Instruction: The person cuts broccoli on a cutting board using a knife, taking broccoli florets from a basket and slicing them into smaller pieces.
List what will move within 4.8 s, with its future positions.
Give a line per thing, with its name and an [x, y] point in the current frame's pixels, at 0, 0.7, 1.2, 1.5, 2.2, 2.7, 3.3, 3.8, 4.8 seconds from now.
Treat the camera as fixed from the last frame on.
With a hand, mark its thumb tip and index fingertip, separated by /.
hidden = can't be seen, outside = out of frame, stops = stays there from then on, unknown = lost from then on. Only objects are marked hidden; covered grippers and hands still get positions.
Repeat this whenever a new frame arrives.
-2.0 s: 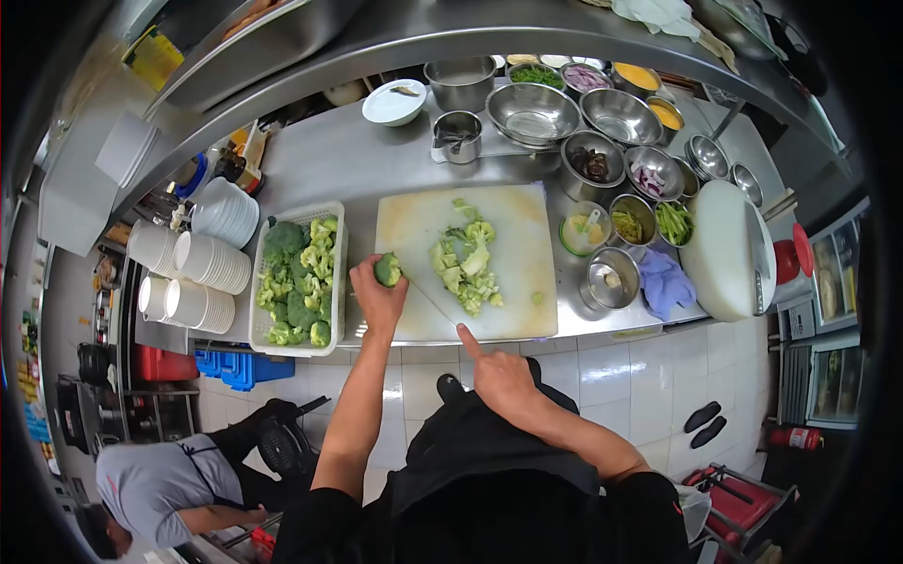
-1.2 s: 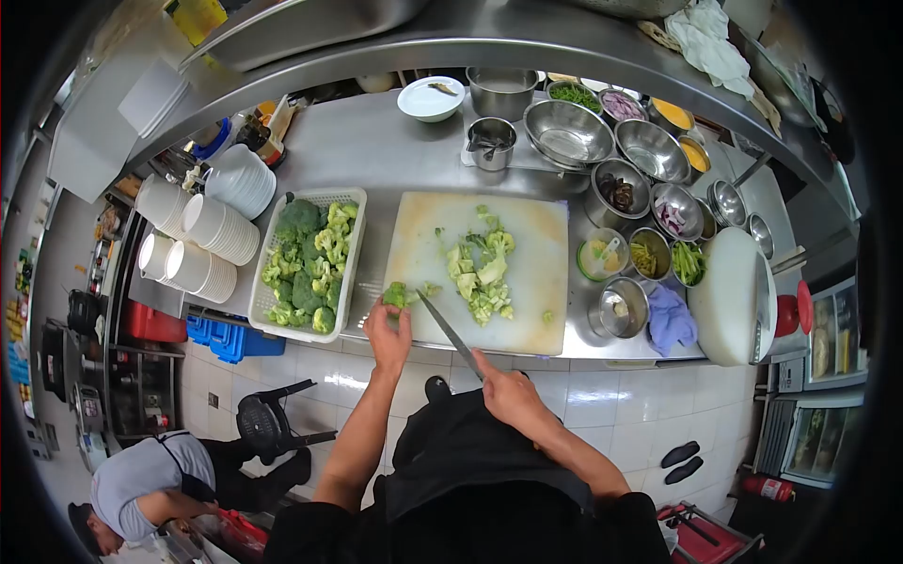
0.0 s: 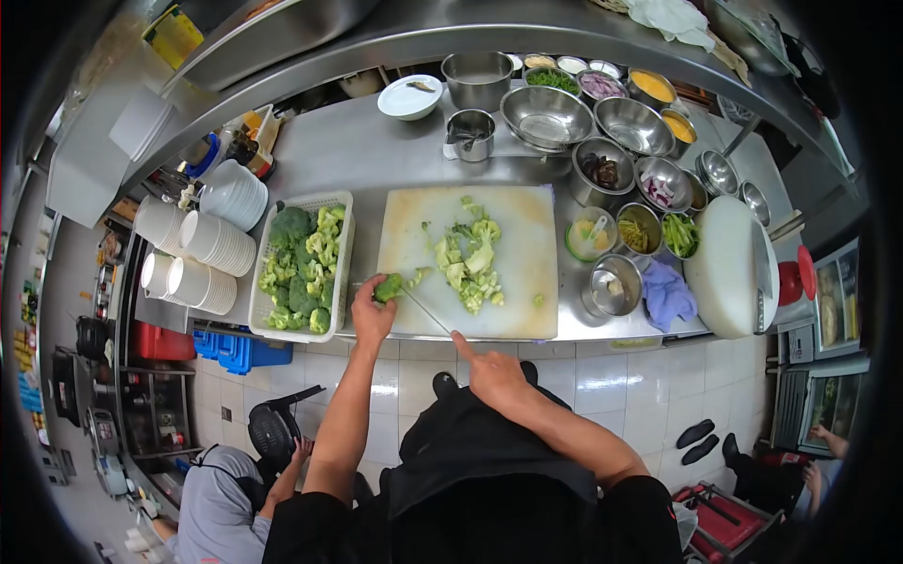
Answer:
chef's knife with orange handle: [439, 323] [446, 339] [434, 327] [429, 322] [430, 315] [448, 321] [480, 314] [441, 310] [451, 335]
small broccoli floret: [388, 288] [389, 293] [394, 282] [395, 284] [355, 260] hidden hidden hidden hidden
small broccoli floret: hidden hidden hidden hidden hidden [479, 232] [396, 232] [389, 265] [396, 297]
left hand: [389, 298]/[381, 276] [397, 297]/[373, 282] [395, 295]/[382, 271] [392, 297]/[382, 275] [358, 268]/[354, 249] [456, 248]/[458, 225] [400, 236]/[394, 215] [396, 270]/[382, 256] [405, 319]/[391, 310]
right hand: [479, 372]/[459, 331] [471, 367]/[458, 330] [477, 375]/[456, 336] [470, 371]/[449, 332] [474, 353]/[452, 323] [482, 354]/[457, 324] [501, 352]/[494, 314] [479, 367]/[462, 321] [485, 377]/[469, 340]

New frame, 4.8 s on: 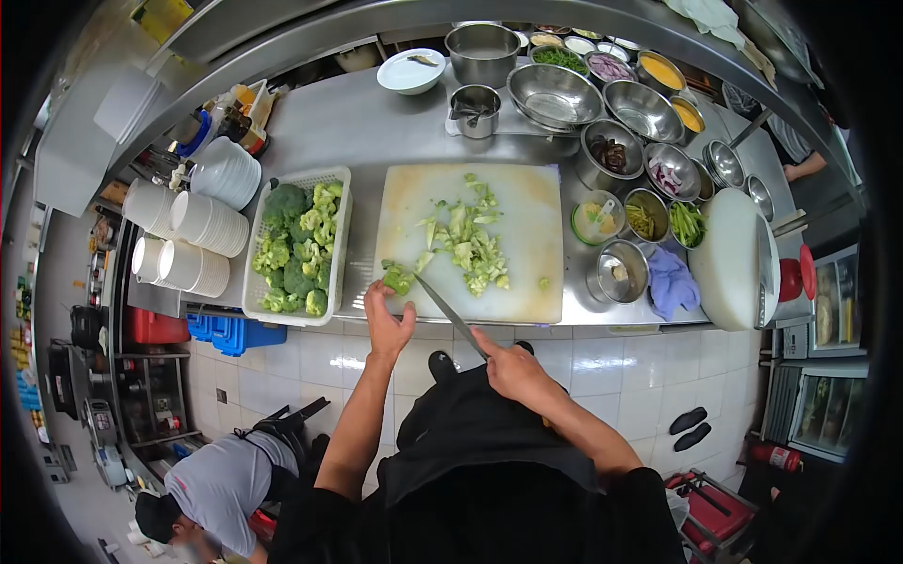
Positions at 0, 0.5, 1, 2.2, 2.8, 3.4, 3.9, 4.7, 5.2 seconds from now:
chef's knife with orange handle: [454, 319] [458, 317] [459, 312] [461, 310] [452, 304] [461, 311] [448, 312] [475, 297] [421, 327]
small broccoli floret: [397, 278] [399, 281] [401, 276] [389, 269] [404, 272] [397, 266] [404, 274] [360, 268] hidden
left hand: [406, 302]/[391, 292] [401, 293]/[393, 270] [399, 288]/[394, 265] [389, 279]/[377, 258] [406, 281]/[397, 264] [399, 278]/[387, 251] [404, 279]/[402, 268] [368, 279]/[350, 260] [352, 323]/[332, 314]
right hand: [490, 362]/[474, 324] [499, 362]/[479, 326] [500, 367]/[480, 327] [503, 360]/[484, 325] [492, 355]/[476, 319] [500, 356]/[486, 324] [495, 357]/[474, 326] [508, 333]/[495, 303] [395, 337]/[382, 319]

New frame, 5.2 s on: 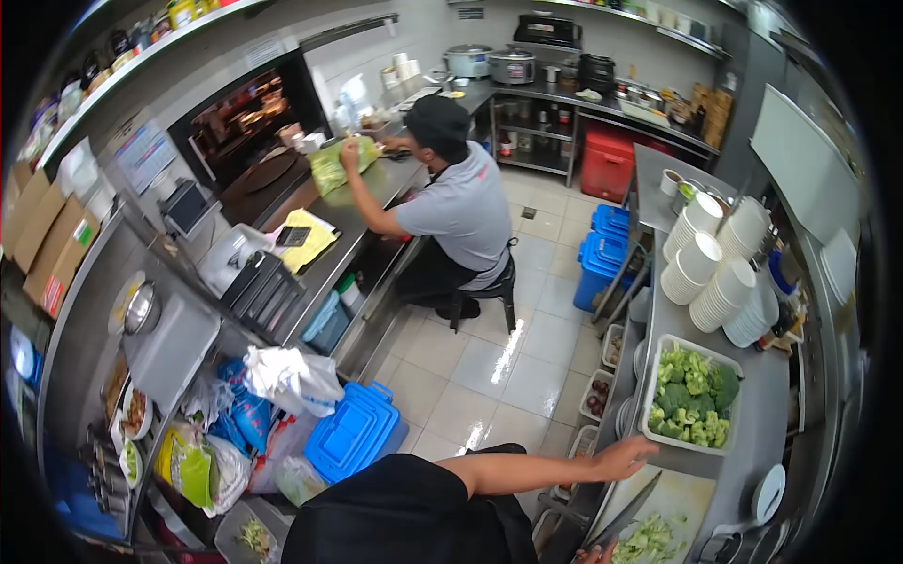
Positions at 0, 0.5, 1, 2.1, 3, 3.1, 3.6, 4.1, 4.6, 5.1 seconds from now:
chef's knife with orange handle: [621, 520] [629, 554] outside outside [581, 550] outside [275, 557] [315, 559] outside [584, 535]
pile of broccoli trimmings: [648, 540] [648, 540] [637, 545] [610, 550] [605, 555] outside outside [257, 544] stops
small bunch of broccoli scraps: hidden hidden hidden hidden [658, 545] [658, 545] [658, 545] [658, 545] [649, 549] [642, 532]
left hand: [641, 461]/[654, 446] [616, 534]/[645, 501] [620, 550]/[681, 528] [643, 541]/[655, 539] outside outside outside outside [631, 556]/[675, 548] [629, 545]/[639, 546]
right hand: [622, 498]/[637, 489] [627, 544]/[642, 536] outside outside [576, 547]/[582, 558] [551, 563]/outside [271, 561]/[272, 563] [313, 544]/[314, 554] outside [580, 535]/[594, 539]

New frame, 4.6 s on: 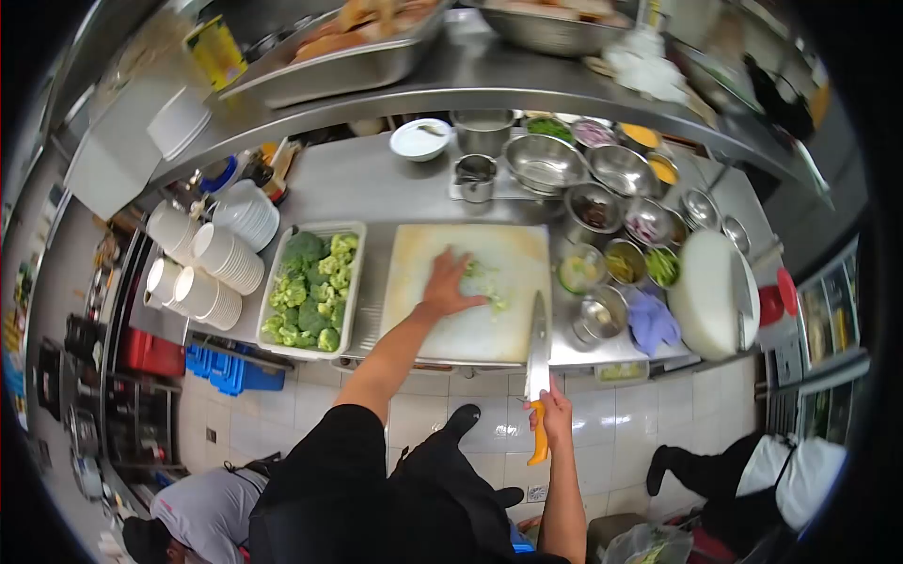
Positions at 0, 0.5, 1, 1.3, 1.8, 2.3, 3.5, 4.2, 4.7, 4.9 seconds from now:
chef's knife with orange handle: [539, 367] [466, 369] [599, 531] outside outside [506, 398] [499, 314] [479, 310] [473, 311] [482, 323]
small bunch of broccoli scraps: [477, 276] [459, 295] [654, 473] hidden hidden hidden hidden hidden hidden hidden
large broccoli head: [305, 251] [305, 251] hidden hidden hidden [306, 248] [419, 262] [433, 269] [426, 260] [422, 266]
left hand: [482, 303]/[466, 254] [470, 313]/[470, 299] [658, 502]/[670, 496] outside [522, 478]/[529, 462] [303, 262]/[304, 244] [423, 259]/[403, 250] [447, 266]/[415, 258] [433, 255]/[417, 243] [433, 266]/[422, 248]
right hand: [540, 391]/[547, 369] [466, 375]/[470, 354] [589, 537]/[610, 525] outside outside [505, 440]/[523, 411] [506, 338]/[510, 338] [485, 340]/[492, 336] [484, 341]/[487, 337] [496, 354]/[496, 349]

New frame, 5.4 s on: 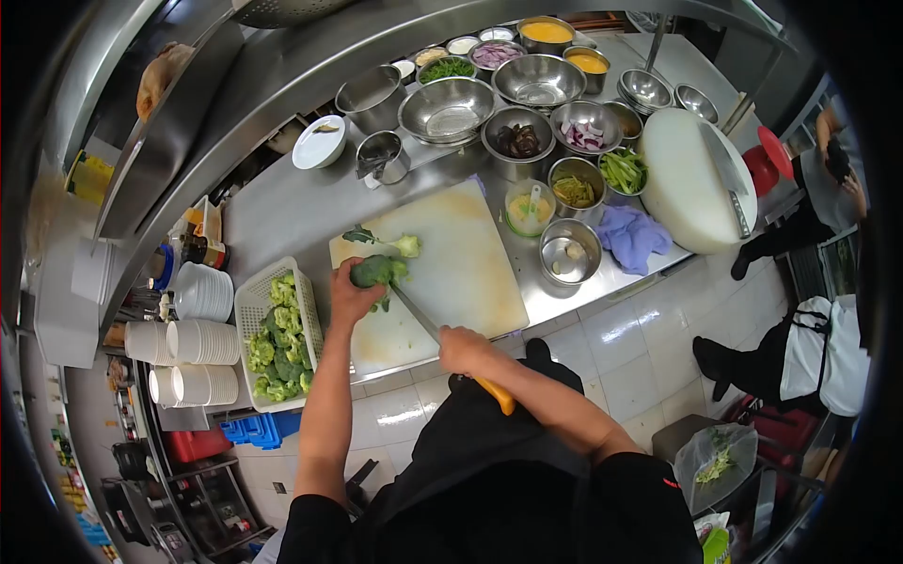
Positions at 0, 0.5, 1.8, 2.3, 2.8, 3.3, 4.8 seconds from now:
chef's knife with orange handle: [429, 327] [437, 330] [430, 333] [413, 328] [407, 330] [417, 338] [415, 336]
large broccoli head: [374, 274] [356, 279] [359, 289] [359, 295] [362, 296] [354, 302] [353, 297]
left hand: [378, 289]/[358, 264] [368, 292]/[342, 275] [361, 308]/[349, 282] [360, 313]/[352, 283] [368, 318]/[360, 277] [353, 321]/[342, 296] [356, 317]/[334, 290]
right hand: [447, 345]/[451, 339] [457, 357]/[456, 348] [454, 358]/[453, 353] [437, 354]/[437, 350] [434, 360]/[433, 353] [446, 360]/[444, 353] [447, 360]/[448, 354]

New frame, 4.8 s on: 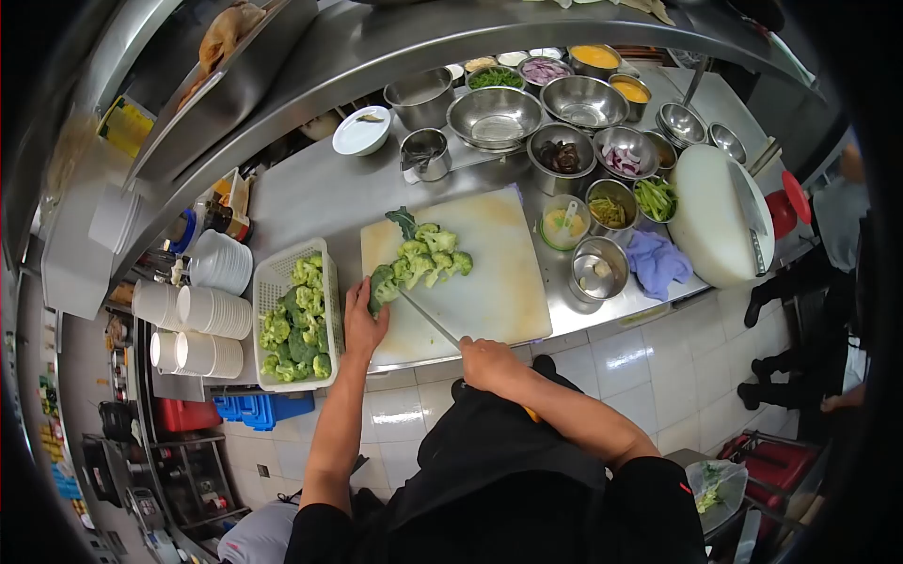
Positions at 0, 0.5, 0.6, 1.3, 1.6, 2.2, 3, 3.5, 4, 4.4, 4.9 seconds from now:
chef's knife with orange handle: [443, 331] [437, 332] [437, 335] [447, 327] [431, 341] [452, 335] [456, 335] [448, 352] [454, 344] [452, 353] [443, 347]
large broccoli head: [384, 285] [382, 288] [382, 289] [376, 304] [372, 306] [372, 311] [383, 309] [383, 311] [388, 312] [388, 320] [393, 313]
left hand: [383, 306]/[366, 275] [382, 304]/[370, 281] [384, 304]/[371, 280] [377, 318]/[366, 289] [373, 318]/[361, 295] [378, 321]/[363, 310] [386, 320]/[375, 303] [384, 323]/[379, 301] [385, 323]/[381, 304] [390, 333]/[379, 323] [388, 324]/[381, 309]
right hand: [472, 359]/[473, 353] [463, 358]/[463, 353] [464, 361]/[464, 356] [473, 355]/[472, 344] [466, 364]/[462, 356] [478, 359]/[480, 353] [472, 352]/[479, 355] [475, 374]/[475, 363] [465, 348]/[474, 353] [482, 375]/[486, 368] [479, 370]/[481, 363]

